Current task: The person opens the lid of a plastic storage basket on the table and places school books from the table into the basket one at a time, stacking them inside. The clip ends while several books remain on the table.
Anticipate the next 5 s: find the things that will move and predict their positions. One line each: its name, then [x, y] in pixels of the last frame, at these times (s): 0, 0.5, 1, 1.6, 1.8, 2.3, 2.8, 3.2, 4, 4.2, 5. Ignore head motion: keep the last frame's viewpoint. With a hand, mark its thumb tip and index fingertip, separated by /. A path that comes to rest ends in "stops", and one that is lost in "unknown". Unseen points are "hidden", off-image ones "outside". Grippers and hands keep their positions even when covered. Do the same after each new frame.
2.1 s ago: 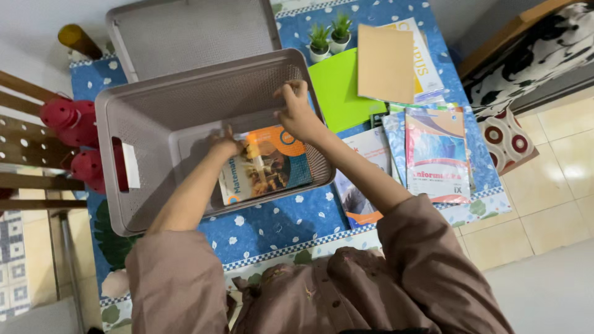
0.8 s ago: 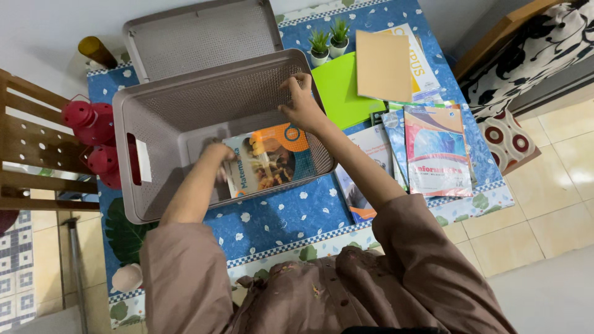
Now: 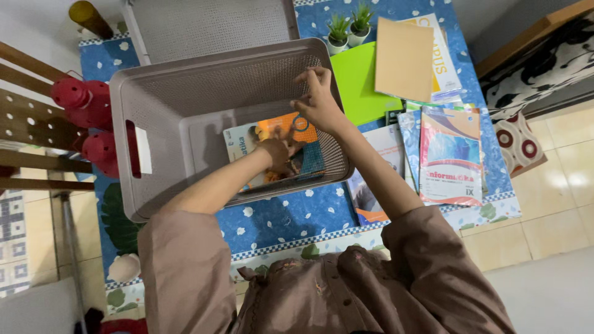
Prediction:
white Proyek IPAS textbook: [377, 173] [377, 173] [377, 173] [374, 177] [372, 174] [380, 174] [396, 176] [423, 175] [427, 184] [429, 181] [518, 190]
left hand: [292, 177]/[303, 143] [289, 144]/[275, 115] [304, 153]/[299, 118] [366, 215]/[357, 191] [365, 202]/[344, 184] [373, 186]/[369, 192] [394, 190]/[387, 184] [431, 202]/[424, 185] [402, 193]/[403, 181] [406, 198]/[408, 185] [431, 222]/[413, 182]
right hand: [295, 103]/[297, 79] [294, 107]/[296, 82] [296, 101]/[295, 81] [376, 179]/[382, 163] [364, 199]/[376, 174] [371, 197]/[378, 174] [414, 193]/[408, 171] [438, 177]/[413, 172] [437, 188]/[442, 180] [439, 183]/[446, 175] [497, 172]/[468, 179]

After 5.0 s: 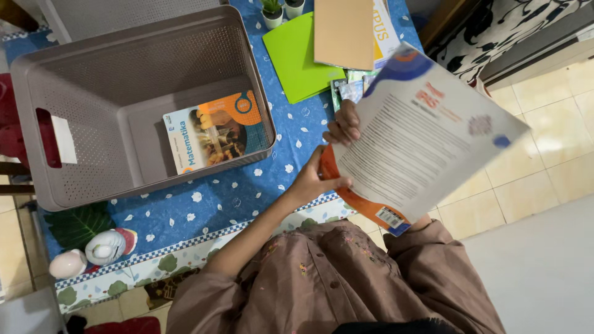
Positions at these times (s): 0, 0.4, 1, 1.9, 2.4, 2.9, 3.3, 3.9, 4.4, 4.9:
white Proyek IPAS textbook: [420, 137] [386, 142] [422, 115] [137, 96] [199, 116] [207, 123] [201, 124] [205, 123] [211, 128] [181, 131]
left hand: [349, 182]/[337, 146] [334, 187]/[331, 162] [318, 243]/[316, 155] [66, 158]/[8, 143] [87, 153]/[43, 133] [82, 151]/[41, 132] [82, 152]/[42, 133] [90, 152]/[49, 134] [97, 155]/[56, 136] [80, 155]/[61, 150]
right hand: [380, 116]/[359, 128] [368, 115]/[343, 132] [375, 76]/[360, 91] [74, 64]/[106, 48] [150, 89]/[171, 84] [174, 115]/[182, 84] [178, 158]/[144, 136] [177, 165]/[148, 133] [184, 123]/[193, 86] [170, 142]/[159, 108]

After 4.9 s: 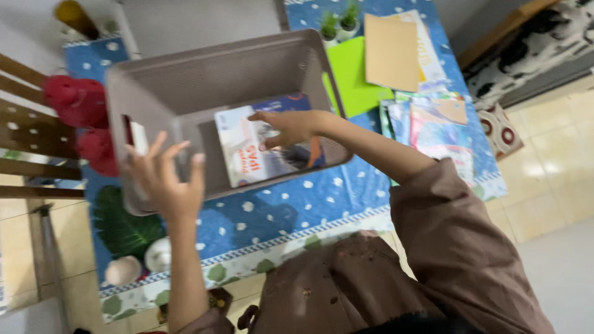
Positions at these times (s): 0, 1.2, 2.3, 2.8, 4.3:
white Proyek IPAS textbook: [269, 140] [294, 134] stops
red and peach Informatika book: [441, 144] [446, 146] [423, 131] [428, 147] [235, 98]
left hand: [197, 156]/[182, 150] [415, 183]/[413, 168] [421, 155]/[405, 136] [420, 166]/[406, 145] [191, 143]/[177, 130]
right hand: [265, 150]/[252, 117] [416, 183]/[434, 159] [489, 162]/[489, 162] [452, 167]/[460, 138] [306, 64]/[296, 50]

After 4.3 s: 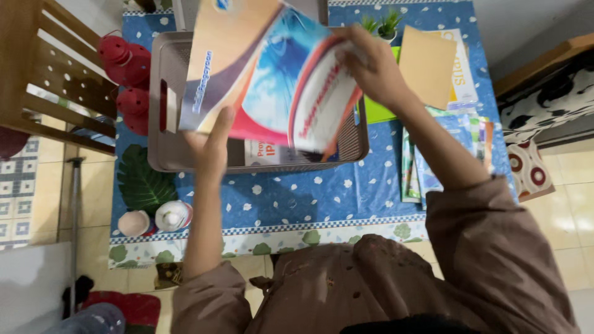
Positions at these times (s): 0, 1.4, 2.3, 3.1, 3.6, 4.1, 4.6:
red and peach Informatika book: [274, 79] [285, 125] [292, 130] [316, 128] stops
blue Matematika workbook: [447, 158] [447, 158] [447, 158] [440, 172] [395, 196] [442, 171] [404, 162]
left hand: [227, 111]/[217, 98] [239, 144]/[236, 148] [255, 143]/[243, 127] [421, 191]/[416, 167] [402, 182]/[390, 178] [439, 189]/[426, 158] [408, 178]/[396, 149]
right hand: [346, 57]/[339, 42] [327, 98]/[322, 94] [395, 81]/[410, 57] [421, 201]/[442, 179] [426, 209]/[426, 198] [490, 214]/[497, 184] [449, 189]/[452, 168]

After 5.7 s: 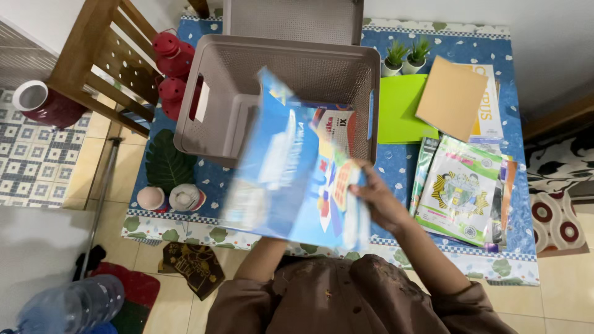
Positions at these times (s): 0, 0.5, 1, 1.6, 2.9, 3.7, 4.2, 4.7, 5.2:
blue Matematika workbook: [297, 172] [307, 92] [304, 131] [303, 140] [311, 142] stops
green and white Bahasa Arab book: [459, 190] [459, 190] [459, 190] [459, 190] [459, 190] [456, 195] [460, 199] [458, 203] [468, 191]
left hand: [295, 170]/[302, 151] [256, 97]/[252, 79] [259, 141]/[266, 121] [256, 146]/[257, 144] [266, 146]/[266, 145] [271, 102]/[270, 89] [443, 220]/[452, 201] [434, 211]/[421, 193] [434, 203]/[437, 186]
right hand: [349, 188]/[349, 166] [361, 103]/[380, 72] [333, 125]/[325, 107] [335, 150]/[337, 144] [432, 96]/[436, 93] [454, 219]/[463, 212] [460, 219]/[496, 215] [476, 224]/[488, 221] [494, 218]/[502, 206]

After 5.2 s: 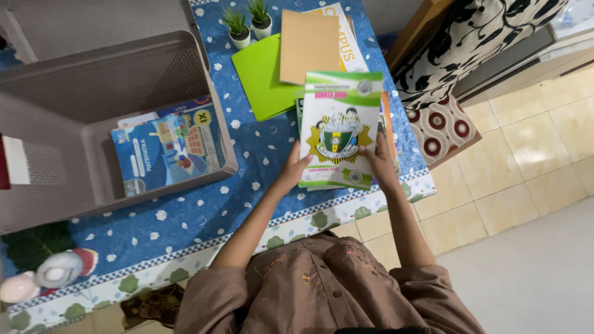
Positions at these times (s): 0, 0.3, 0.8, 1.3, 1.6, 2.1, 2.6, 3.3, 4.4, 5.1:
green and white Bahasa Arab book: [340, 130] [326, 117] [227, 117] [123, 142] [53, 158] [81, 112] [154, 152] [150, 150] [174, 153] [168, 156]
left hand: [313, 155]/[310, 138] [296, 158]/[271, 125] [235, 188]/[267, 176] [158, 182]/[177, 180] [72, 198]/[99, 162] outside [117, 156]/[105, 139] [110, 167]/[117, 158] [117, 170]/[117, 143] [112, 169]/[92, 136]
right hand: [361, 147]/[365, 132] [353, 143]/[360, 121] [229, 217]/[220, 198] [221, 179]/[206, 156] [177, 185]/[125, 166] [150, 87]/[147, 74] [173, 131]/[142, 96] [159, 130]/[157, 110] [187, 70]/[182, 67] [245, 96]/[249, 92]

